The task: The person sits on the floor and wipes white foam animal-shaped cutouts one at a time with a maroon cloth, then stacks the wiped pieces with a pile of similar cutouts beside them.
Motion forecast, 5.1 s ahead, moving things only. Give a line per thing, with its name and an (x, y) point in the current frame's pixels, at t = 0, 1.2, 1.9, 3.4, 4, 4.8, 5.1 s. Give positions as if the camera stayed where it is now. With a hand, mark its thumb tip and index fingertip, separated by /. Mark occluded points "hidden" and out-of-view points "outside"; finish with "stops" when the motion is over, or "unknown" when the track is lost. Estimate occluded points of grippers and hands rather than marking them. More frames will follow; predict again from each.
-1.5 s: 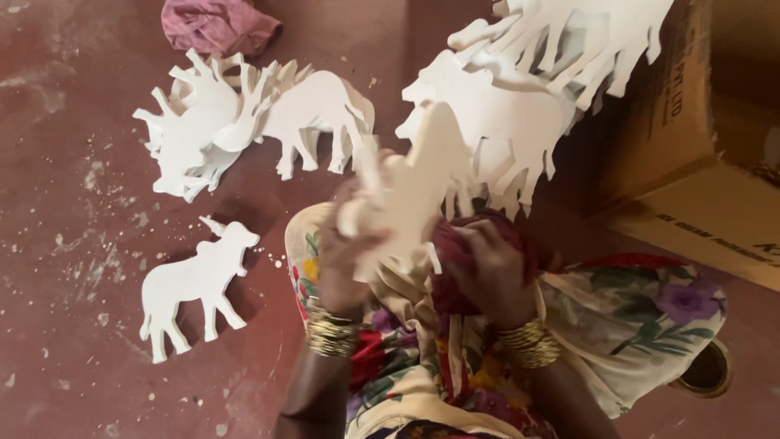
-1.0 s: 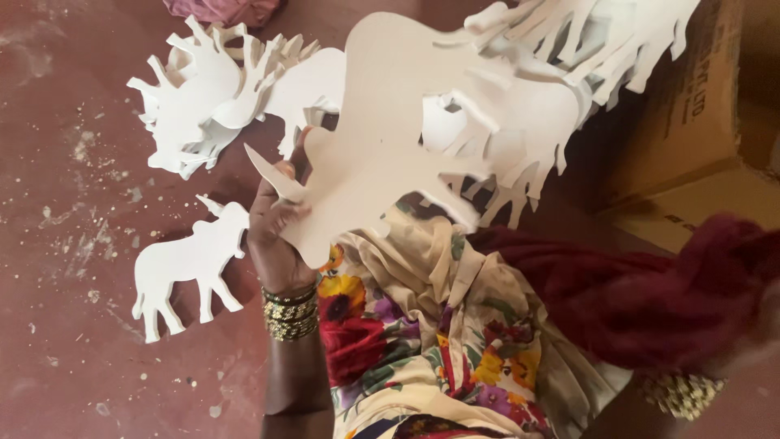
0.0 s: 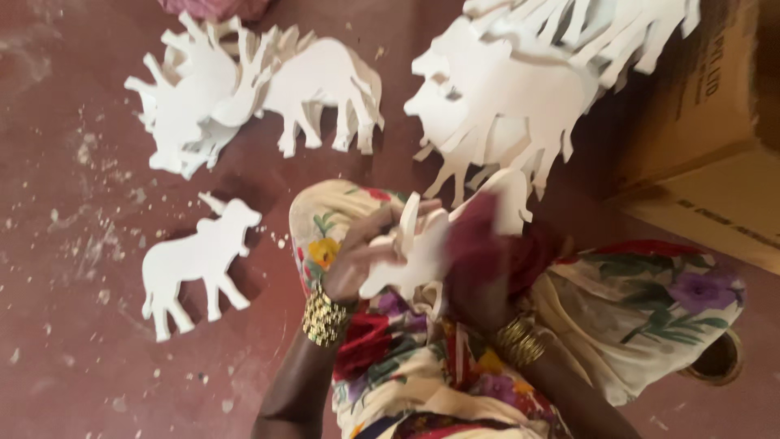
maroon cloth: (487, 250) (504, 220) (454, 295) stops
white foam cow cutout: (439, 238) (444, 259) (391, 154) (524, 69) (509, 86) stops
left hand: (394, 258)/(423, 212) (408, 279)/(418, 224) (294, 233)/(269, 157) (465, 148)/(465, 131) (448, 162)/(446, 144) (432, 148)/(427, 145) (310, 122)/(311, 122)
right hand: (447, 271)/(460, 244) (536, 207)/(531, 186) (525, 211)/(544, 177) (541, 159)/(532, 150) (498, 191)/(500, 199) (480, 180)/(478, 186) (431, 202)/(427, 209)

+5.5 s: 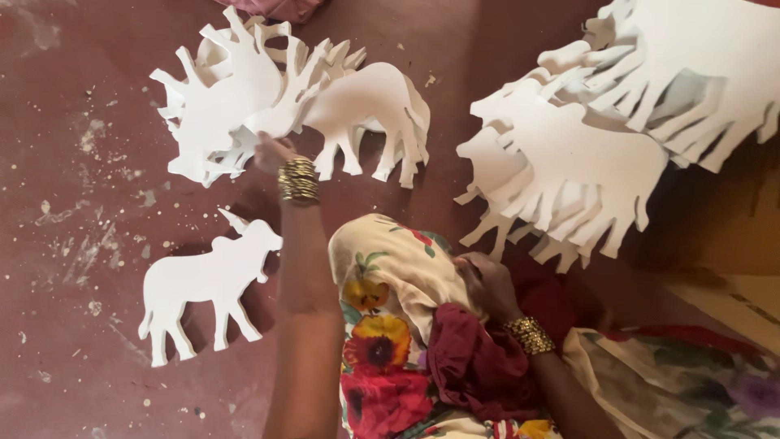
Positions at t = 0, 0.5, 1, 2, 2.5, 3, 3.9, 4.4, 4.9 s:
maroon cloth: (481, 356) (481, 356) (481, 356) (481, 356) (481, 356) (496, 341) (611, 339) (551, 296) (536, 289)
white foam cow cutout: (219, 104) (209, 99) (203, 92) (582, 301) (613, 295) (491, 253) (514, 327) (503, 323) (522, 329)
left hand: (249, 121)/(262, 132) (179, 101)/(209, 108) (181, 105)/(187, 100) (555, 255)/(563, 230) (449, 299)/(484, 279) (364, 269)/(396, 265) (447, 317)/(453, 300) (456, 309)/(460, 325) (463, 310)/(479, 278)
right hand: (458, 260)/(459, 258) (453, 266)/(456, 263) (455, 262)/(457, 259) (592, 308)/(578, 302) (639, 306)/(612, 307) (528, 382)/(517, 383) (603, 422)/(631, 362) (568, 291)/(592, 271) (534, 296)/(540, 273)

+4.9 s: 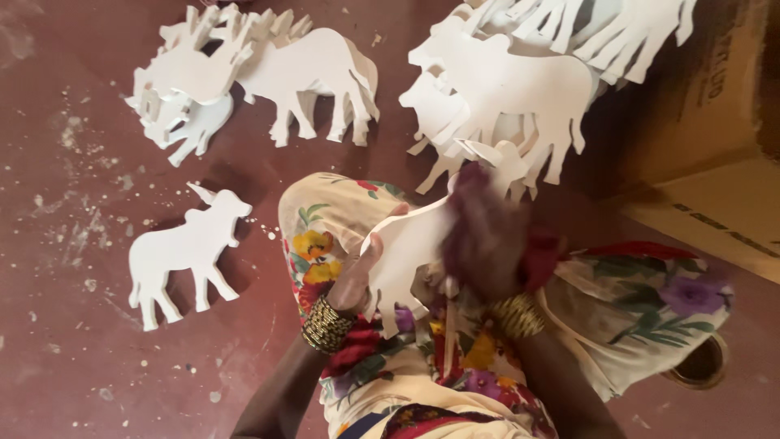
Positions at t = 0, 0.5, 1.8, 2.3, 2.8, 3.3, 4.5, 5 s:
maroon cloth: (481, 226) (466, 262) (477, 275) (495, 269) (478, 298) (531, 251) (476, 236) (495, 273)
white foam cow cutout: (420, 238) (448, 256) (435, 224) (405, 201) (478, 201) (458, 176) (386, 257) (422, 262)
left hand: (379, 233)/(405, 210) (440, 290)/(456, 254) (391, 219)/(408, 213) (309, 201)/(336, 192) (389, 171)/(366, 123) (559, 302)/(496, 192) (317, 274)/(363, 226) (378, 295)/(407, 204)
right hand: (465, 225)/(464, 200) (461, 243)/(458, 225) (425, 295)/(414, 273) (502, 245)/(491, 222) (459, 268)/(462, 256) (437, 263)/(438, 241) (445, 227)/(454, 200) (478, 273)/(497, 241)

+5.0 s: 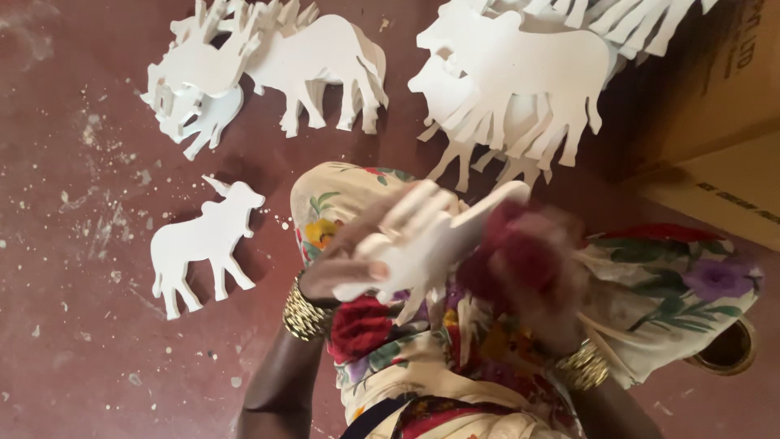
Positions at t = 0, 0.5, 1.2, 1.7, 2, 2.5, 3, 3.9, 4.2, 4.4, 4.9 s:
maroon cloth: (512, 256) (488, 246) (498, 250) (514, 253) (523, 248) (484, 263) (445, 250) (482, 246) (478, 230) (486, 240) (496, 256)
white foam cow cutout: (436, 244) (432, 258) (438, 273) (413, 263) (400, 261) (420, 236) (436, 208) (437, 240) (427, 247) (421, 244) (308, 219)
left hand: (393, 277)/(420, 186) (423, 293)/(432, 208) (397, 332)/(429, 246) (359, 278)/(362, 232) (327, 262)/(347, 237) (380, 217)/(390, 189) (390, 188)/(414, 157) (420, 218)/(439, 168) (425, 260)/(428, 187) (388, 265)/(385, 202) (217, 278)/(197, 202)
right hand: (494, 256)/(513, 222) (437, 286)/(434, 256) (450, 294)/(451, 263) (492, 261)/(502, 214) (476, 292)/(481, 242) (424, 291)/(426, 259) (408, 279)/(412, 231) (471, 247)/(469, 204) (441, 240)/(446, 209) (464, 232)/(456, 190) (444, 308)/(430, 265)

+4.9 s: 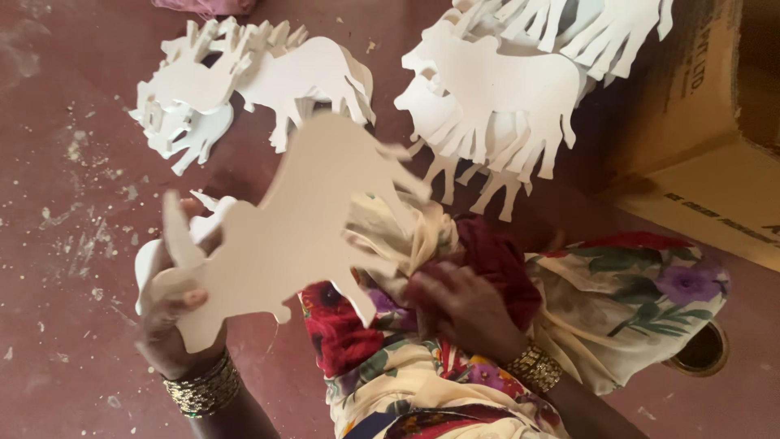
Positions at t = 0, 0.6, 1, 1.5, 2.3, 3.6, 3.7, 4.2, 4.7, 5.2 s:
maroon cloth: (481, 268) (460, 284) stops
white foam cow cutout: (299, 232) (458, 153) (566, 9) (557, 45) (543, 61) (539, 58) (547, 60) outside (562, 23) (578, 24)
left hand: (208, 290)/(189, 216) (295, 145)/(345, 126) (465, 91)/(464, 71) (486, 116)/(477, 98) (482, 143)/(469, 123) (465, 145)/(447, 121) (464, 144)/(450, 120) (483, 116)/(464, 80) (476, 118)/(459, 86) (431, 133)/(414, 103)
right hand: (433, 319)/(418, 277) (591, 171)/(575, 171) (611, 103)/(595, 91) (607, 116)/(600, 105) (578, 128)/(584, 119) (575, 134)/(573, 122) (579, 132)/(581, 118) (600, 78)/(605, 61) (559, 125)/(604, 106) (486, 143)/(518, 102)

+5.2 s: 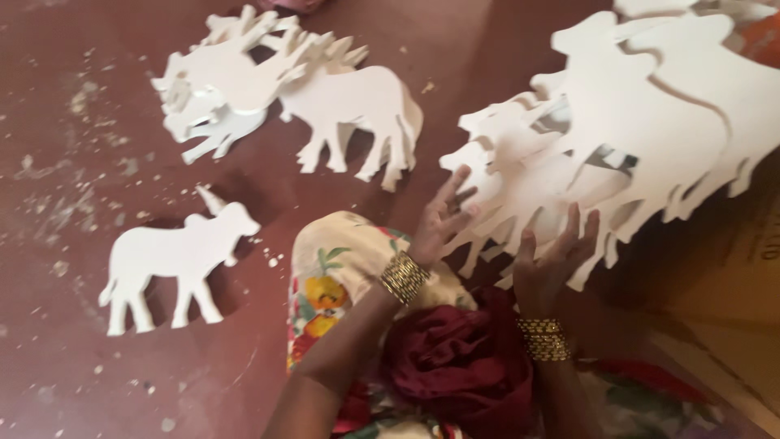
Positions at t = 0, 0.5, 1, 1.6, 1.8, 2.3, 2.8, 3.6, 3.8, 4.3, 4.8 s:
maroon cloth: (457, 360) (457, 360) (457, 360) (457, 360) (457, 360) (492, 350) (472, 316) (454, 371) (458, 333) (444, 369) (516, 286)
white foam cow cutout: (232, 73) (232, 73) (232, 85) (344, 101) (415, 166) (362, 221) (400, 379) (436, 333) (402, 393) (450, 331) (447, 355)
left hand: (476, 209)/(463, 167) (270, 106)/(287, 101) (251, 106)/(245, 109) (299, 158)/(308, 155) (314, 168)/(330, 179) (260, 199)/(265, 203) (418, 325)/(418, 321) (398, 292)/(404, 298) (404, 288)/(443, 301) (418, 310)/(429, 291) (407, 340)/(419, 310)
right hand: (527, 232)/(574, 205) (405, 182)/(419, 158) (423, 233)/(431, 212) (497, 253)/(514, 231) (531, 303)/(542, 277) (529, 390)/(525, 366) (464, 354)/(490, 336) (457, 422)/(467, 384) (453, 403)/(471, 360) (458, 420)/(457, 398) (532, 321)/(575, 299)

